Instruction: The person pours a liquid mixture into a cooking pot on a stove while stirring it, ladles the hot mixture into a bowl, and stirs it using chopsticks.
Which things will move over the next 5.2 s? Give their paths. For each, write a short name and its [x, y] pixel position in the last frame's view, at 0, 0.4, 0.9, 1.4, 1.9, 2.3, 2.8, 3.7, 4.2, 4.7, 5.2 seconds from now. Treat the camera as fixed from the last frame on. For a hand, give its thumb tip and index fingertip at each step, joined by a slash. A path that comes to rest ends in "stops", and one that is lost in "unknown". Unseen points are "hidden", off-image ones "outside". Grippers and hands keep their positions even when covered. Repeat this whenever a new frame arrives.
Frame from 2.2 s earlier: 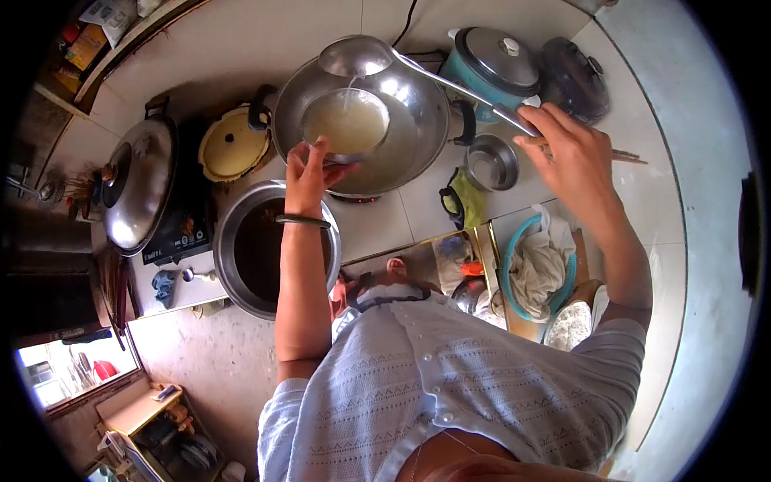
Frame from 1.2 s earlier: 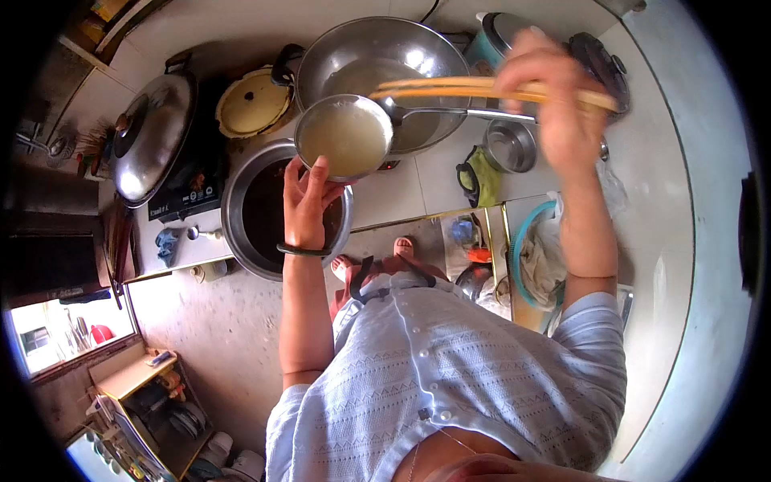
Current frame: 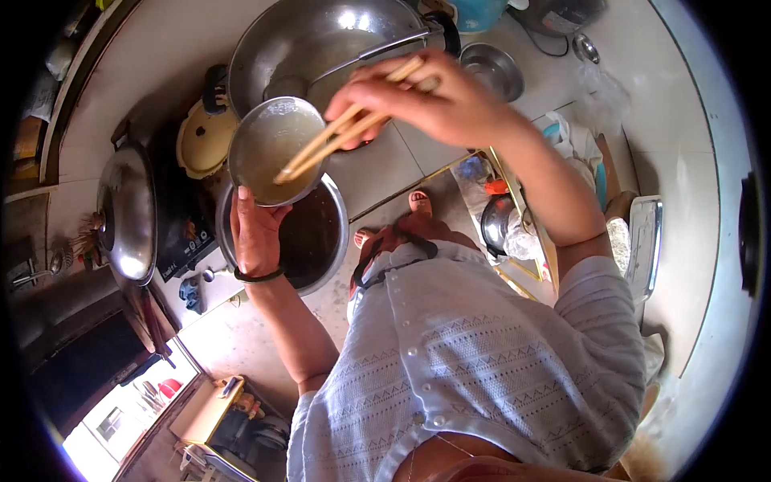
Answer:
small steel bowl: [278, 151] [289, 152] [288, 148] [287, 137] [281, 132] [282, 135] [292, 130] [289, 129] [283, 127] [272, 125] [270, 121]
pair of wooden chopsticks: [352, 123] [379, 83] [388, 89] [361, 100] [331, 86] [283, 54] [296, 67] [339, 88] [335, 88] [334, 91] [326, 91]
left hand: [239, 189]/[260, 166] [245, 189]/[257, 165] [249, 184]/[264, 165] [264, 170]/[273, 159] [257, 167]/[257, 158] [260, 170]/[259, 157] [271, 165]/[268, 151] [266, 162]/[267, 151] [253, 157]/[269, 145] [234, 159]/[259, 143] [231, 150]/[255, 137]
right hand: [351, 92]/[335, 111] [368, 69]/[356, 92] [361, 76]/[363, 82] [323, 94]/[341, 112] [309, 76]/[320, 71] outside/[298, 16] [261, 28]/[299, 48] [302, 56]/[332, 81] [303, 61]/[324, 73] [309, 70]/[311, 79] [306, 65]/[313, 78]

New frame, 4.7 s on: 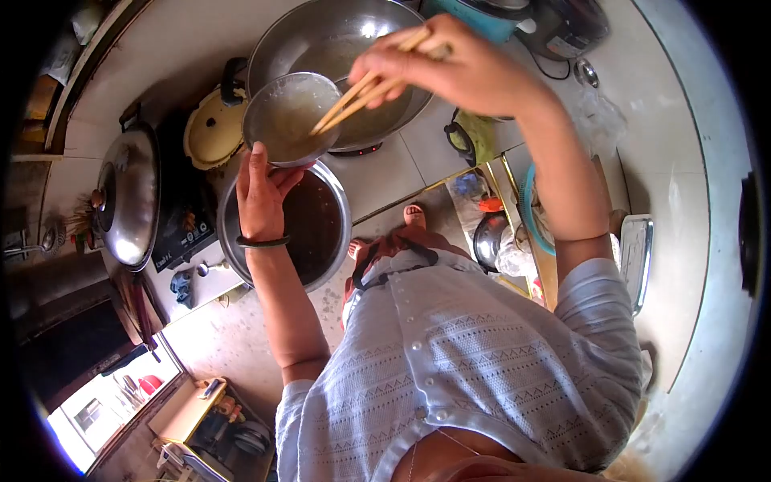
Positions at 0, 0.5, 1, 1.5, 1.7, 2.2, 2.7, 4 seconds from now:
small steel bowl: [294, 118] [291, 114] [283, 104] [286, 62] [292, 47] [313, 29] [316, 69] [261, 81]
long steel ladle: [343, 80] [343, 80] [343, 80] [343, 80] [343, 80] [343, 80] [343, 80] [406, 60]
pair of wooden chopsticks: [371, 87] [362, 86] [351, 67] [339, 32] [352, 15] [384, 3] [350, 114] [263, 144]
left hand: [255, 145]/[277, 134] [252, 137]/[273, 129] [247, 121]/[266, 119] [260, 53]/[261, 71] [285, 40]/[262, 42] [311, 35]/[291, 8] [310, 99]/[318, 82] [256, 96]/[258, 95]
right hand: [356, 63]/[348, 74] [350, 59]/[349, 74] [338, 39]/[340, 59] [342, 9]/[337, 25] [356, 0]/[348, 15] outside/[379, 4] [366, 154]/[355, 125] [454, 62]/[458, 58]

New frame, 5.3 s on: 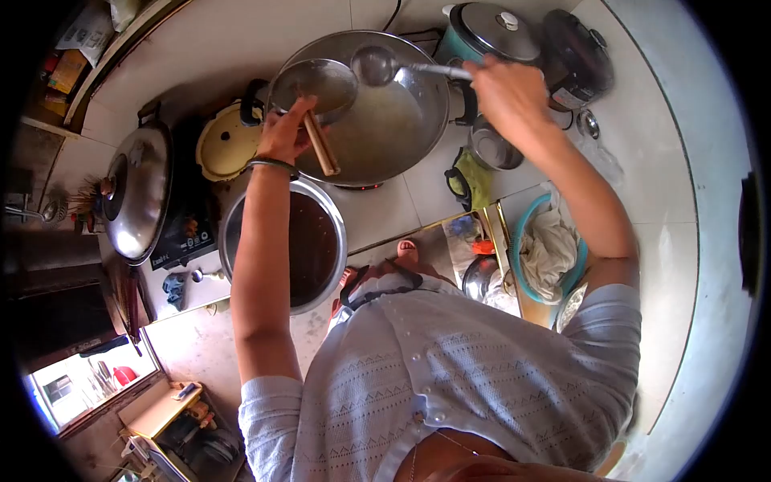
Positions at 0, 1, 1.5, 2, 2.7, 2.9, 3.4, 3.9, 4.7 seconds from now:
small steel bowl: [313, 94] [330, 108] [336, 108] [319, 119] [334, 132] [326, 129] [317, 130] stops
long steel ladle: [422, 67] [430, 52] [426, 45] [421, 120] [380, 124] stops
pair of wooden chopsticks: [316, 135] [336, 151] [340, 155] [324, 172] [424, 117] [404, 141] [393, 135] [389, 144] [392, 153]
left hand: [311, 97]/[309, 106] [327, 115]/[322, 122] [333, 114]/[335, 119] [317, 128]/[318, 127] [297, 130]/[322, 133] [282, 125]/[310, 126] [268, 126]/[295, 121] [266, 130]/[290, 124] [266, 132]/[292, 126]
right hand: [487, 84]/[478, 71] [502, 71]/[497, 54] [517, 86]/[510, 62] [466, 124]/[456, 113] [417, 115]/[413, 115] [410, 135]/[398, 134] [394, 132]/[393, 133] [382, 139]/[384, 137] [393, 138]/[389, 141]

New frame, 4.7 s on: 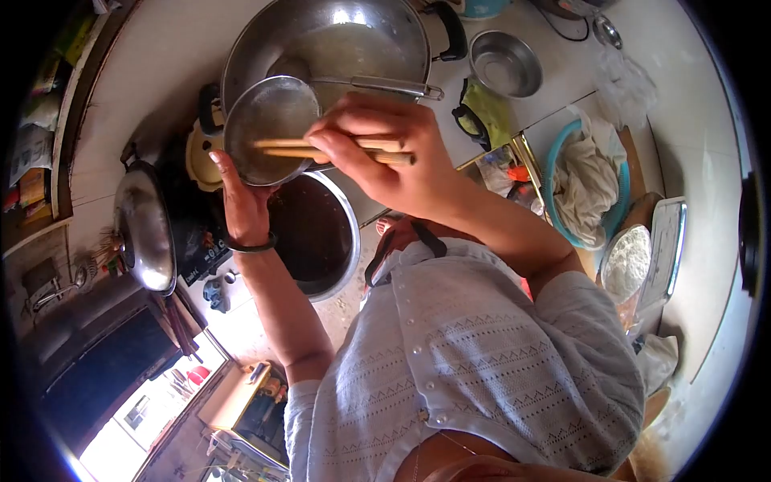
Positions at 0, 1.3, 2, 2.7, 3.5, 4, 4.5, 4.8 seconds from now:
small steel bowl: [272, 130] [267, 144] [266, 149] [248, 168] [248, 168] [254, 172] [258, 171] [263, 170]
pair of wooden chopsticks: [331, 149] [354, 76] [308, 73] [197, 151] [191, 130] [200, 122] [238, 114] [248, 124]
left hand: [212, 155]/[246, 127] [200, 160]/[226, 137] [212, 173]/[240, 156] [234, 201]/[239, 174] [234, 202]/[242, 175] [238, 207]/[247, 178] [241, 209]/[251, 180] [243, 206]/[254, 180]
right hand: [324, 132]/[325, 133] [329, 43]/[324, 66] [263, 57]/[290, 66] [165, 146]/[196, 135] [152, 116]/[189, 114] [174, 111]/[194, 105] [211, 121]/[237, 109] [206, 134]/[246, 117]

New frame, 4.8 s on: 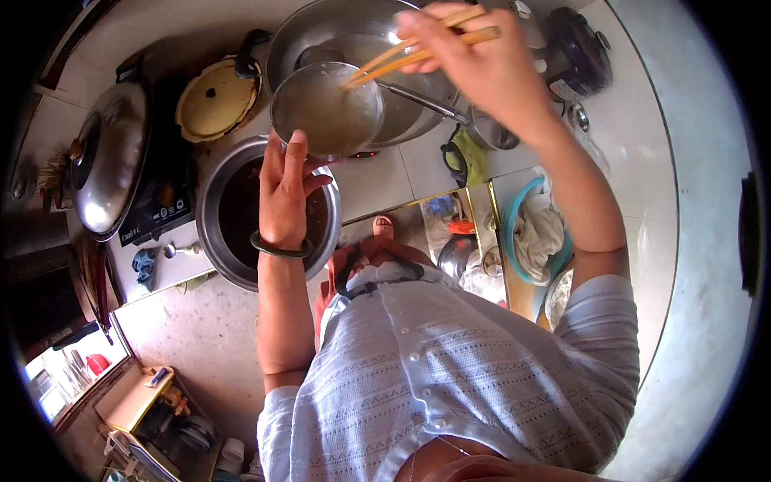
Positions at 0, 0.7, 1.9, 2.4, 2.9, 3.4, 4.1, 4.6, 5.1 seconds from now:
small steel bowl: [328, 111] [324, 119] [322, 128] [322, 130] [318, 126] [321, 121] [319, 110] [322, 98] [312, 66]
pair of wooden chopsticks: [419, 52] [419, 60] [387, 48] [399, 60] [399, 54] [402, 26] [382, 50] [424, 37] [448, 32]
left hand: [297, 133]/[303, 121] [291, 140]/[295, 127] [280, 147]/[283, 135] [281, 150]/[283, 138] [281, 145]/[283, 135] [286, 142]/[284, 131] [288, 132]/[287, 123] [281, 119]/[287, 110] [268, 70]/[284, 73]
right hand: [398, 33]/[400, 48] [411, 28]/[399, 37] [394, 24]/[393, 45] [402, 44]/[397, 59] [396, 39]/[391, 53] [392, 13]/[392, 27] [381, 40]/[371, 44] [416, 21]/[408, 37] [435, 11]/[421, 30]

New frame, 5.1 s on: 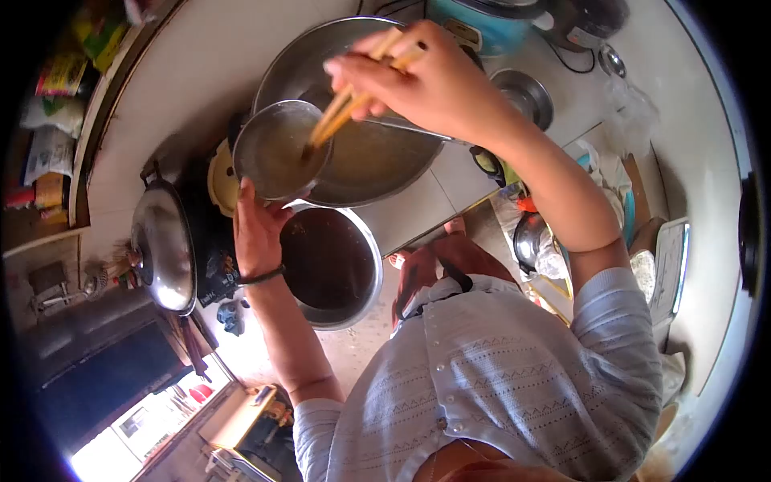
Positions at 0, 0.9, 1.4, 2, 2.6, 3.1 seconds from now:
small steel bowl: [283, 149] [318, 61] [324, 53] [338, 136] [237, 397] [339, 476]
long steel ladle: [392, 124] [392, 124] [392, 124] [392, 124] [358, 115] [414, 75]
pair of wooden chopsticks: [359, 93] [411, 12] [432, 15] [374, 231] [305, 450] outside
left hand: [242, 181]/[265, 163] [306, 52]/[287, 31] [314, 52]/[284, 42] [326, 166]/[352, 149] [262, 423]/[250, 393] [349, 478]/[335, 465]
right hand: [322, 88]/[332, 104] [398, 4]/[390, 8] [424, 10]/[417, 14] [385, 269]/[380, 253] [410, 127]/[419, 117] [479, 71]/[468, 60]

